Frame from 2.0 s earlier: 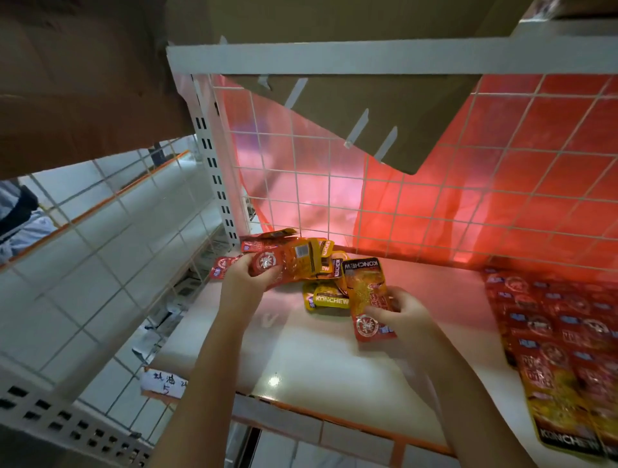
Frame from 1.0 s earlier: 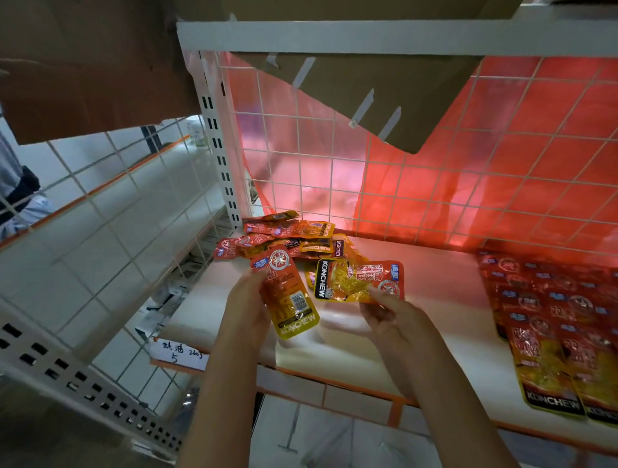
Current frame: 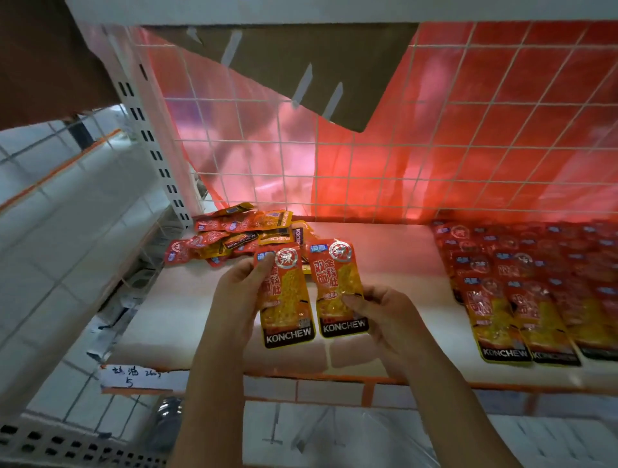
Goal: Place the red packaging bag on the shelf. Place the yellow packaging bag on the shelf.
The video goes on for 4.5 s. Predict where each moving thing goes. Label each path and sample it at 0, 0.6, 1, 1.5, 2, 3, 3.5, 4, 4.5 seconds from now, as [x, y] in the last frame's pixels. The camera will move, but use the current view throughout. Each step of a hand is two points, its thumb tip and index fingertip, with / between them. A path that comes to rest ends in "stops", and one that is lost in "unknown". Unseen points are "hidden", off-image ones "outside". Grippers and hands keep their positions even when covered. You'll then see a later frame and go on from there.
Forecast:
red KONCHEW snack packet: [283, 295] [520, 346] outside outside outside outside outside outside hidden
red KONCHEW snack packet: [337, 288] [589, 360] outside outside outside outside outside stops
left hand: [273, 255]/[281, 260] [492, 290]/[492, 297] outside outside outside outside outside outside outside/[566, 412]
right hand: [341, 302]/[336, 292] [581, 377]/[579, 369] outside outside outside outside outside outside outside/[597, 334]

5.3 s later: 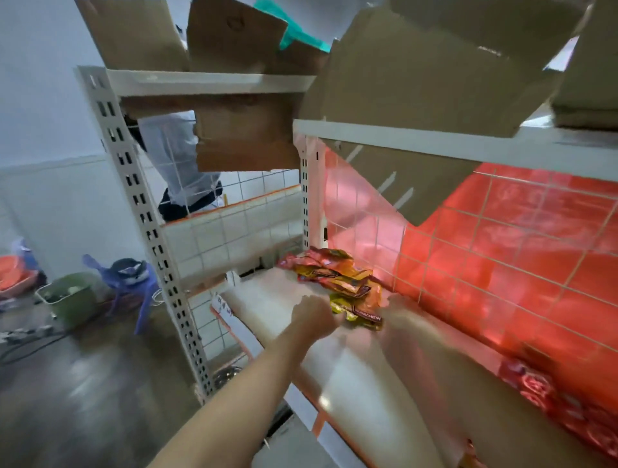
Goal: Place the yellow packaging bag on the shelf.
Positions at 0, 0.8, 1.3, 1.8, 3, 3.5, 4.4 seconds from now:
yellow KONCHEW snack packet: hidden [338, 330] [360, 347] [345, 319] hidden hidden hidden
yellow KONCHEW snack packet: hidden [381, 323] [407, 366] [399, 355] hidden hidden hidden
left hand: [345, 311]/[326, 309] [328, 326]/[326, 311] [338, 346]/[351, 332] [343, 313]/[348, 330] unknown
right hand: [369, 310]/[371, 299] [373, 324]/[383, 320] [375, 348]/[390, 344] [372, 351]/[386, 338] unknown

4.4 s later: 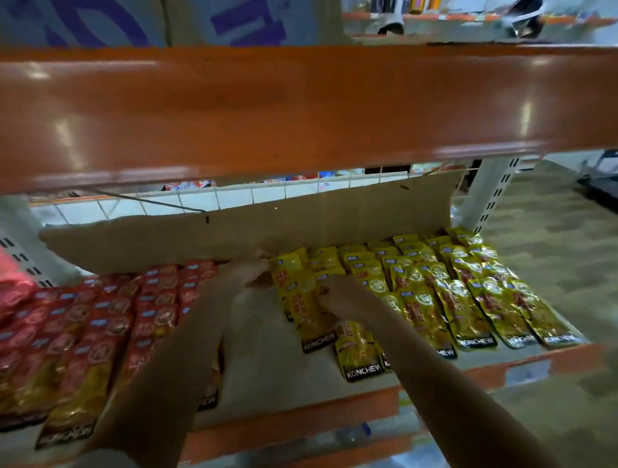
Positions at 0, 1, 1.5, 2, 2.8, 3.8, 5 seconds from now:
yellow KONCHEW snack packet: [311, 313] [287, 300] [273, 292] stops

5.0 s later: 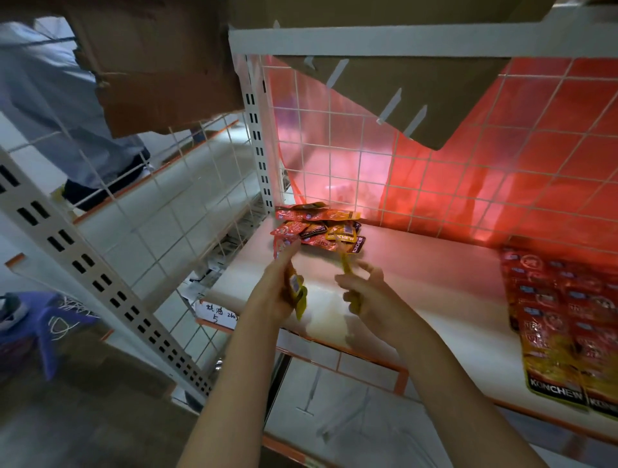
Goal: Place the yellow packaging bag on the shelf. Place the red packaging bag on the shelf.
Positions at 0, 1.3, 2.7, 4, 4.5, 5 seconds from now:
yellow KONCHEW snack packet: [351, 283] outside outside outside stops
red KONCHEW snack packet: [295, 288] outside outside hidden outside outside
left hand: [303, 240]/[304, 253] outside outside unknown
right hand: [332, 277]/[345, 266] outside outside unknown

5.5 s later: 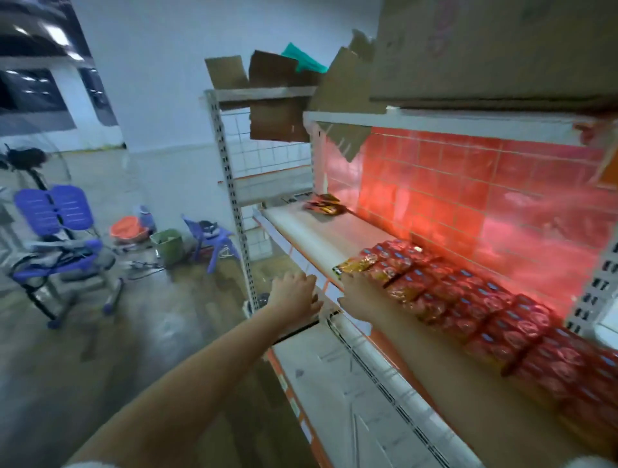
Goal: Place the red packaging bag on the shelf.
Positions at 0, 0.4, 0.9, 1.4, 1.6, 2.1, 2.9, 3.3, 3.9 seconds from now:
red KONCHEW snack packet: hidden hidden hidden [327, 196] [328, 199] [322, 187] [313, 196] [333, 235] [391, 341]
red KONCHEW snack packet: hidden hidden hidden [326, 202] [327, 203] [328, 192] [330, 217] [340, 247] [412, 426]
left hand: [321, 299]/[312, 279] [282, 254]/[274, 247] [292, 207]/[290, 203] [322, 193]/[326, 194] [323, 194]/[325, 199] [314, 186]/[319, 187] [312, 194]/[319, 209] [325, 235]/[329, 237] [404, 327]/[412, 327]
right hand: [339, 298]/[342, 281] [312, 251]/[317, 241] [327, 206]/[332, 207] [329, 205]/[335, 201] [330, 206]/[335, 201] [326, 199]/[323, 193] [321, 219]/[330, 217] [329, 250]/[343, 244] [391, 421]/[399, 430]

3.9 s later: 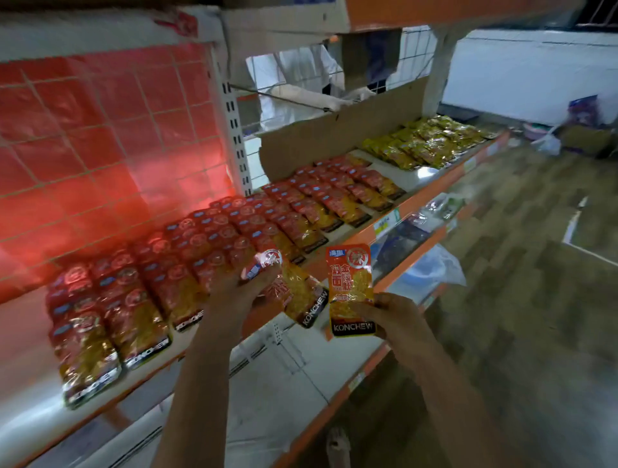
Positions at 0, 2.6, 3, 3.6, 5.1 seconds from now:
left hand: [281, 266]/[278, 261] [255, 236]/[217, 243] [48, 443]/outside outside outside
right hand: [348, 306]/[350, 304] [268, 230]/[244, 216] [77, 420]/[57, 396] outside outside

